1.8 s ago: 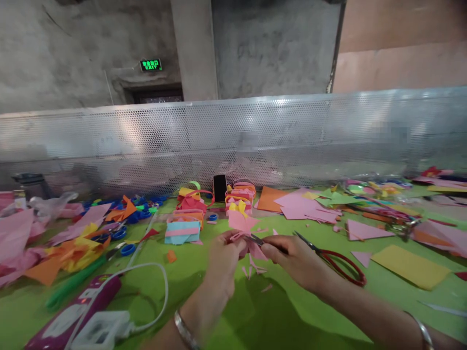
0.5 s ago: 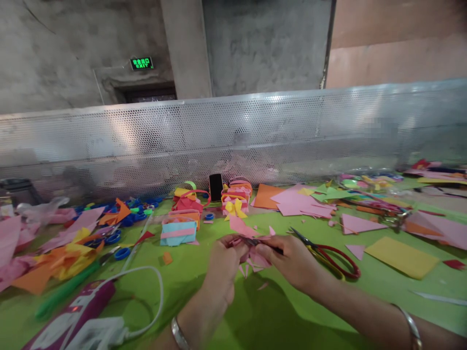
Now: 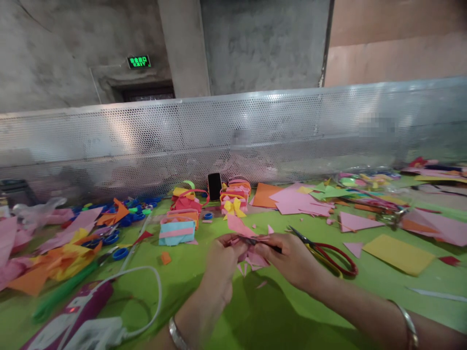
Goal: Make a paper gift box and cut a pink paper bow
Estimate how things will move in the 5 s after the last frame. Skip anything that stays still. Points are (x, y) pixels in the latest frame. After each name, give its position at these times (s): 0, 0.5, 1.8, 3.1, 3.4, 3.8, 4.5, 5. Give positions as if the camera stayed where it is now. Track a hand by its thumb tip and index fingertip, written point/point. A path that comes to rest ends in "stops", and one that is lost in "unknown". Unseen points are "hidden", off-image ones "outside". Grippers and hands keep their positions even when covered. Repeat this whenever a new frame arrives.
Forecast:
pink paper bow: (246, 239) (245, 238) (246, 238) (233, 233) (233, 231) (241, 233) (246, 233) (245, 233)
left hand: (252, 244)/(252, 240) (247, 242)/(248, 238) (251, 244)/(248, 245) (237, 234)/(235, 236) (239, 233)/(236, 232) (247, 241)/(245, 237) (252, 247)/(254, 242) (251, 249)/(252, 244)
right hand: (253, 244)/(252, 257) (256, 241)/(262, 259) (263, 240)/(268, 260) (263, 243)/(272, 256) (260, 240)/(266, 254) (254, 244)/(259, 258) (255, 245)/(263, 263) (254, 246)/(265, 265)

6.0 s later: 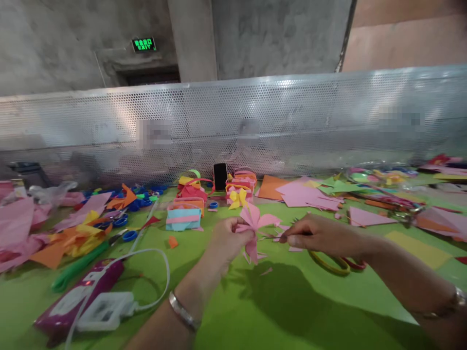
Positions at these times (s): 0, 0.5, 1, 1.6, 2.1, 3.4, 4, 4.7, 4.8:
pink paper bow: (253, 227) (258, 232) (260, 235) (260, 238) (260, 238) (262, 241) (234, 213) (242, 215) (242, 215)
small pink-handled scissors: (281, 236) (281, 237) (281, 240) (280, 241) (280, 242) (286, 244) (280, 220) (265, 229) (265, 229)
left hand: (255, 234)/(256, 230) (260, 241)/(257, 235) (264, 244)/(262, 237) (264, 246)/(265, 241) (263, 248)/(266, 241) (264, 252)/(266, 247) (243, 221)/(240, 226) (249, 221)/(243, 222) (251, 222)/(244, 223)
right hand: (284, 241)/(303, 253) (278, 234)/(288, 252) (279, 236)/(285, 254) (277, 238)/(284, 257) (277, 239)/(284, 256) (281, 246)/(312, 248) (280, 222)/(290, 241) (263, 229)/(280, 248) (264, 229)/(281, 248)

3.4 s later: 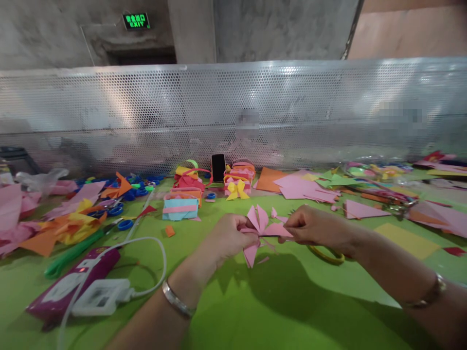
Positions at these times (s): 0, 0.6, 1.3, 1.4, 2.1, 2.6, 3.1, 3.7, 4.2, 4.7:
pink paper bow: (259, 231) (232, 203) (239, 205) (240, 205) (244, 211) (246, 215) (249, 216) (249, 216) (250, 218) (258, 224)
small pink-handled scissors: (283, 234) (277, 211) (263, 219) (263, 219) (260, 219) (260, 219) (261, 220) (262, 221) (279, 208) (274, 214)
left hand: (260, 241)/(262, 237) (240, 212)/(238, 216) (247, 212)/(240, 213) (248, 212)/(241, 213) (252, 222)/(249, 220) (255, 222)/(249, 219) (255, 223)/(252, 221) (255, 225)/(251, 220) (255, 223)/(251, 219) (268, 226)/(265, 229)
right hand: (278, 236)/(309, 237) (278, 212)/(286, 231) (261, 219)/(276, 237) (261, 219)/(277, 238) (260, 223)/(272, 239) (263, 223)/(274, 240) (262, 224)/(275, 242) (262, 225)/(273, 242) (268, 221)/(264, 216) (263, 227)/(266, 231)

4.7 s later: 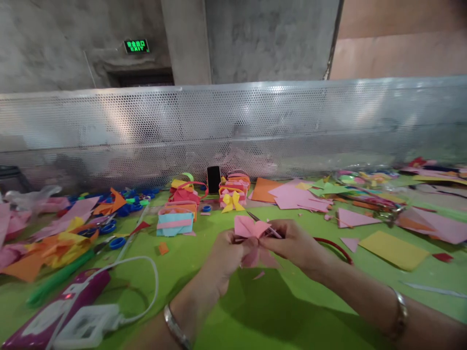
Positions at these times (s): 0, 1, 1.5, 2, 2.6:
pink paper bow: (253, 238) (237, 231) (239, 229) (247, 233) (244, 231)
small pink-handled scissors: (267, 227) (341, 180) (334, 215) stops
left hand: (262, 240)/(259, 243) (245, 231)/(246, 231) (247, 232)/(249, 233) (255, 235)/(252, 233) (247, 230)/(244, 232)
right hand: (258, 241)/(261, 246) (341, 183)/(343, 189) (248, 226)/(250, 234) (255, 225)/(258, 232) (252, 226)/(248, 207)

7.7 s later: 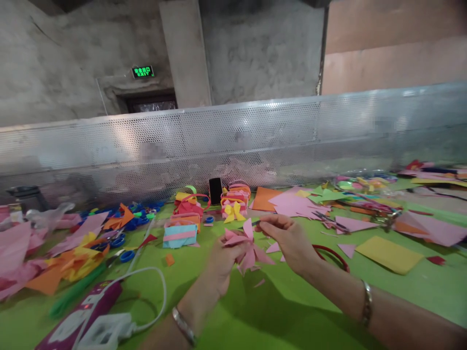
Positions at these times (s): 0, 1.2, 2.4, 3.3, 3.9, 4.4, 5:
pink paper bow: (247, 245) (245, 248) (246, 250) (244, 251) (245, 254) stops
metal tweezers: (257, 223) (250, 228) (255, 230) (262, 215) (257, 233) stops
left hand: (252, 245)/(247, 238) (252, 241)/(251, 242) (253, 242)/(254, 246) (254, 243)/(247, 244) (254, 246)/(244, 248) stops
right hand: (258, 224)/(258, 222) (258, 226)/(258, 219) (258, 231)/(264, 230) (269, 217)/(273, 218) (266, 228)/(269, 228) stops

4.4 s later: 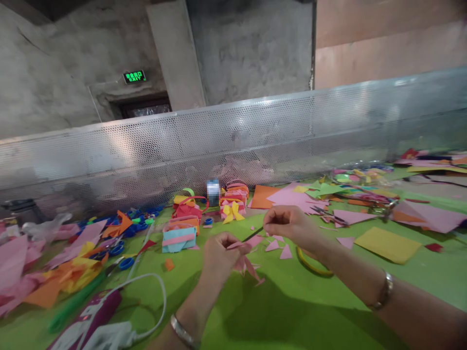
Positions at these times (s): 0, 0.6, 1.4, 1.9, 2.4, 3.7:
left hand: (254, 245)/(243, 249) (254, 245)/(243, 250) (254, 245)/(244, 251) (259, 249)/(247, 252) (257, 244)/(246, 249) (261, 247)/(254, 252)
right hand: (263, 230)/(266, 229) (263, 230)/(266, 230) (263, 230)/(266, 229) (261, 236)/(263, 234) (256, 239)/(257, 242) (261, 230)/(265, 231)

